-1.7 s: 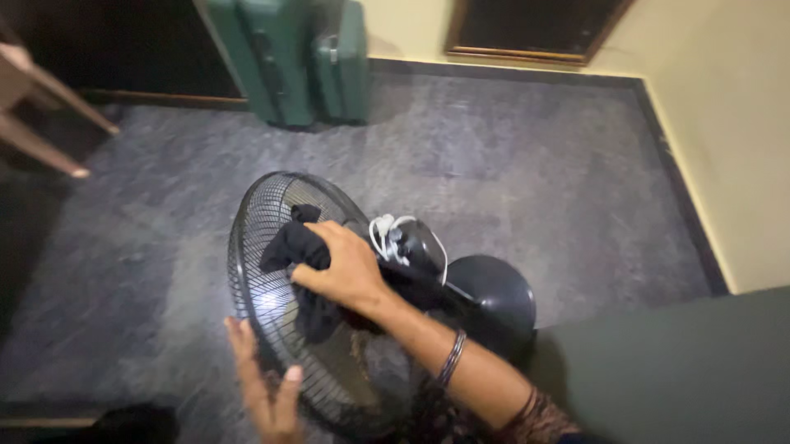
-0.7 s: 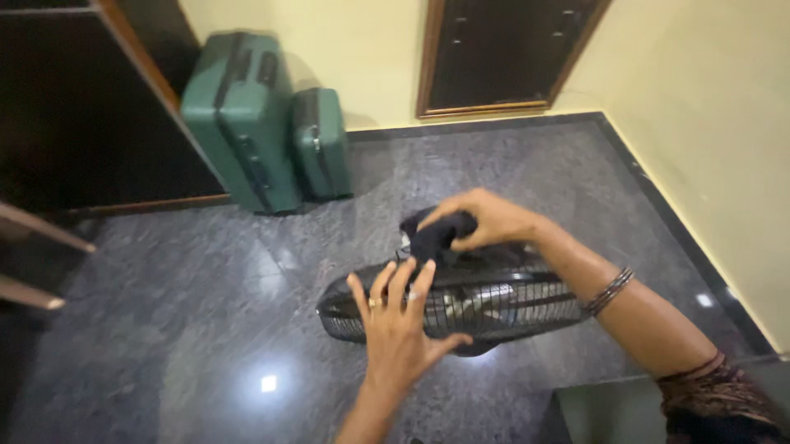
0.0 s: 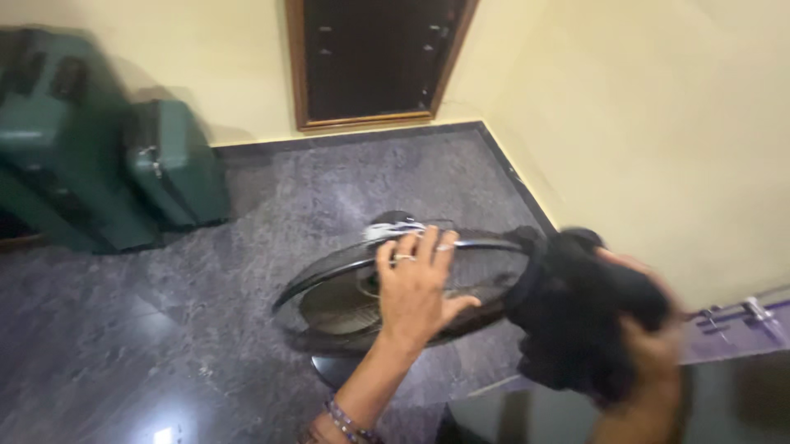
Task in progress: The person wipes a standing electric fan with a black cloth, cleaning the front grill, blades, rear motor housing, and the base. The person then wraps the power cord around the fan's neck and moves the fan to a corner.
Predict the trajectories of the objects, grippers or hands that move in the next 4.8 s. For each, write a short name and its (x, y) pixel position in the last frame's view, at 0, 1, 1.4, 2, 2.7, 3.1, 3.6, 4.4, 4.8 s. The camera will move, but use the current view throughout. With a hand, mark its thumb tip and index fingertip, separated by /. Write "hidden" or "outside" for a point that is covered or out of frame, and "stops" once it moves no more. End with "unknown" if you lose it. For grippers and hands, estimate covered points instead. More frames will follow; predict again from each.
black pedestal fan: (401, 290) (382, 296) (423, 276) (394, 278) (386, 271) (387, 273) (395, 275) (388, 252) (394, 246)
black cloth: (580, 314) (477, 242) (520, 235) (471, 246) (480, 275) (459, 260) (478, 275) (496, 242) (459, 244)
left hand: (477, 304)/(452, 232) (349, 289)/(359, 269) (445, 265)/(419, 226) (355, 246)/(344, 224) (339, 254)/(337, 234) (339, 256)/(334, 237) (336, 255)/(339, 235) (343, 245)/(341, 223) (346, 253)/(342, 231)
right hand: (612, 310)/(612, 266) (477, 208)/(482, 186) (530, 200)/(538, 184) (476, 228)/(494, 192) (492, 232)/(497, 214) (348, 260)/(353, 249) (488, 218)/(488, 208) (496, 189)/(503, 188) (437, 226)/(422, 207)

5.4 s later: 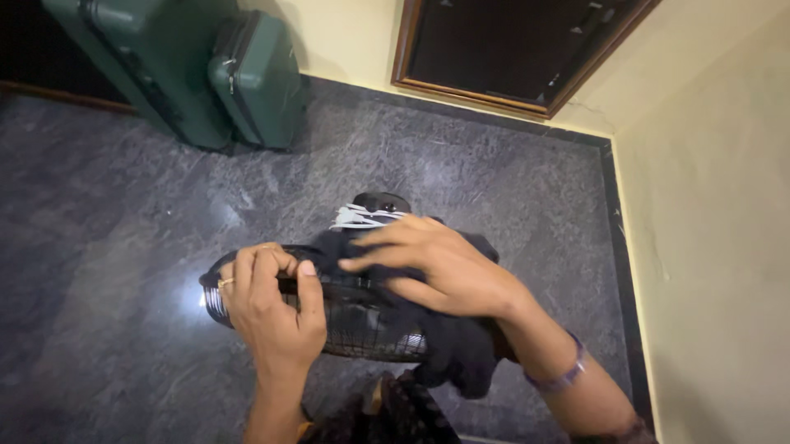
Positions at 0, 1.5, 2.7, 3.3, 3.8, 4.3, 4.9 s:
black pedestal fan: (364, 302) (377, 305) (369, 310) (354, 318) (356, 317) (348, 317) (351, 321)
black cloth: (444, 302) (495, 298) (500, 376) (452, 365) (402, 345) (416, 345) (398, 373)
left hand: (308, 263)/(294, 267) (309, 266)/(298, 268) (335, 255)/(332, 234) (320, 257)/(320, 239) (324, 256)/(323, 238) (333, 257)/(330, 236) (329, 255)/(330, 235)
right hand: (397, 290)/(354, 266) (378, 335)/(345, 281) (549, 340)/(577, 313) (533, 320)/(561, 317) (394, 348)/(407, 329) (420, 300)/(479, 286) (433, 343)/(475, 320)

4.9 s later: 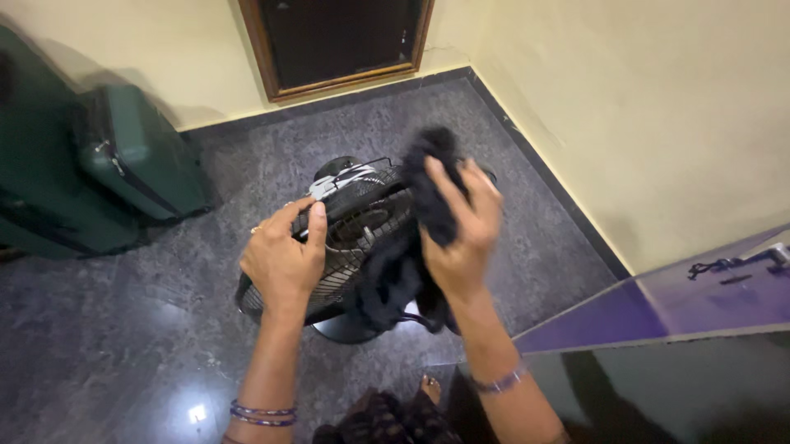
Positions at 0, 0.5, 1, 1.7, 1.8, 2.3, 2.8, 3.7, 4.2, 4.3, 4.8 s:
black pedestal fan: (360, 244) (369, 246) (387, 227) (402, 231) (404, 231) (392, 223) (392, 238) (385, 222) (369, 239) stops
black cloth: (413, 241) (433, 281) (431, 264) (470, 234) (466, 240) (463, 209) (465, 201) (406, 255) (436, 227) (400, 252) (383, 255)
left hand: (317, 204)/(307, 198) (312, 206)/(302, 199) (439, 176)/(414, 151) (424, 196)/(408, 174) (424, 196)/(408, 175) (429, 185)/(406, 167) (410, 195)/(398, 172) (341, 294)/(306, 228) (350, 304)/(311, 232) (350, 303)/(313, 235) (332, 287)/(317, 232)
right hand: (422, 210)/(436, 170) (433, 293)/(439, 263) (397, 279)/(436, 250) (468, 228)/(467, 205) (456, 253)/(460, 219) (472, 172)/(472, 158) (448, 201)/(445, 193) (341, 254)/(330, 236) (398, 194)/(405, 181) (339, 240)/(344, 222) (390, 183)/(416, 156)

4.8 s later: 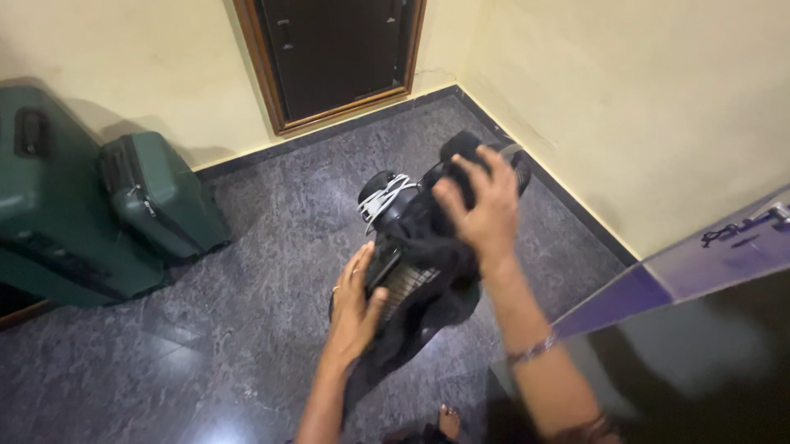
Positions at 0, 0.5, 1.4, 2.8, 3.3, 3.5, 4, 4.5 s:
black pedestal fan: (420, 241) (426, 242) (402, 251) (409, 248) (407, 308) (410, 314) (411, 315) (410, 305)
black cloth: (438, 253) (447, 279) (461, 240) (476, 270) (450, 319) (462, 327) (420, 324) (423, 315)
left hand: (391, 292)/(366, 244) (366, 280)/(361, 243) (331, 287)/(329, 252) (378, 308)/(310, 285) (352, 308)/(282, 297) (351, 304)/(288, 300) (335, 334)/(260, 338) (331, 329)/(257, 332)
right hand: (436, 184)/(456, 155) (477, 267)/(469, 260) (442, 218)/(446, 186) (473, 284)/(479, 260) (430, 315)/(435, 293) (461, 333)/(488, 315) (392, 326)/(403, 307) (358, 309)/(366, 284)

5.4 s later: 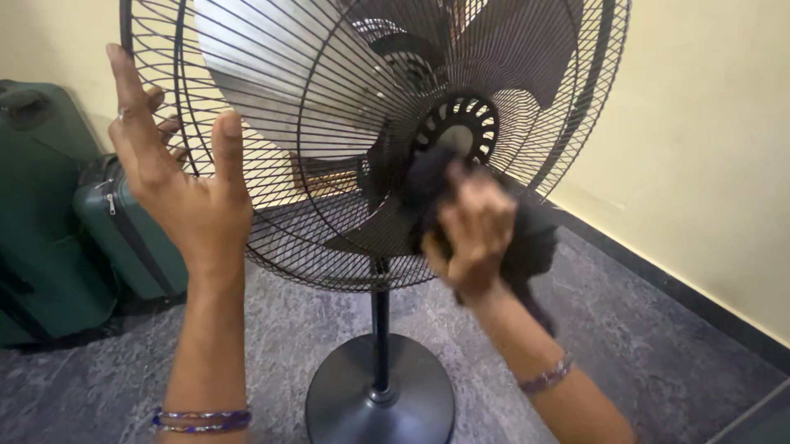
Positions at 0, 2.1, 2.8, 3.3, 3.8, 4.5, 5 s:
black pedestal fan: (395, 130) (374, 128) (399, 135) (383, 137) (390, 140) (387, 130) (387, 131)
black cloth: (475, 228) (481, 138) (555, 189) (430, 173) (399, 279) (419, 237) (470, 224)
left hand: (234, 147)/(130, 86) (251, 136)/(134, 89) (258, 145)/(156, 93) (266, 156)/(162, 106) (275, 156)/(172, 122) (286, 178)/(170, 159) (287, 183)/(171, 164)
right hand: (433, 214)/(444, 203) (401, 43)/(388, 5) (606, 45)/(629, 32) (404, 60)/(435, 18) (349, 302)/(354, 296) (388, 225)/(400, 196) (451, 204)/(473, 170)

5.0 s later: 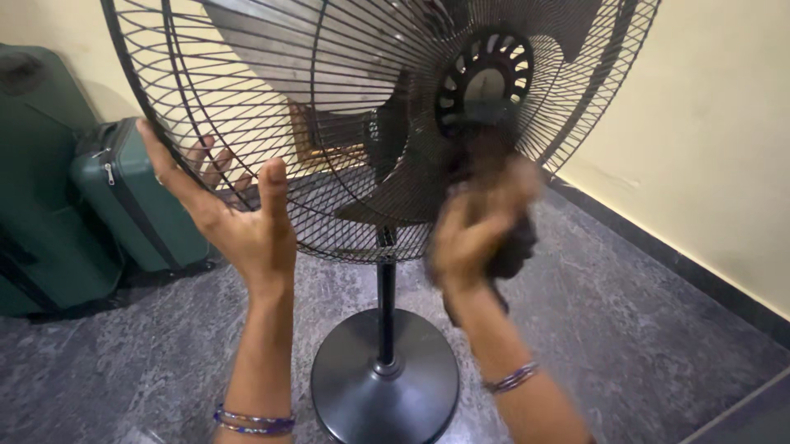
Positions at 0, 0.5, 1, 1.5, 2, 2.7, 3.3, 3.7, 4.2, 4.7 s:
black pedestal fan: (401, 105) (409, 114) (417, 104) (403, 102) (388, 109) (388, 98) (391, 116) (403, 116) (396, 116) (395, 162)
black cloth: (488, 216) (542, 197) (572, 185) (553, 162) (486, 151) (476, 191) (541, 167) (480, 208) (474, 235) (395, 240)
left hand: (282, 162)/(145, 134) (267, 169)/(148, 125) (257, 177)/(148, 129) (249, 175)/(140, 131) (250, 179)/(136, 135) (237, 167)/(118, 125) (237, 187)/(124, 136) (253, 187)/(143, 138) (240, 183)/(158, 146) (246, 192)/(182, 165)
right hand: (467, 193)/(495, 155) (570, 146)/(595, 103) (600, 106)/(630, 63) (496, 90)/(522, 16) (448, 42)/outside (426, 99)/(431, 41) (548, 87)/(593, 39) (469, 188)/(477, 144) (422, 209)/(432, 169) (339, 184)/(335, 136)

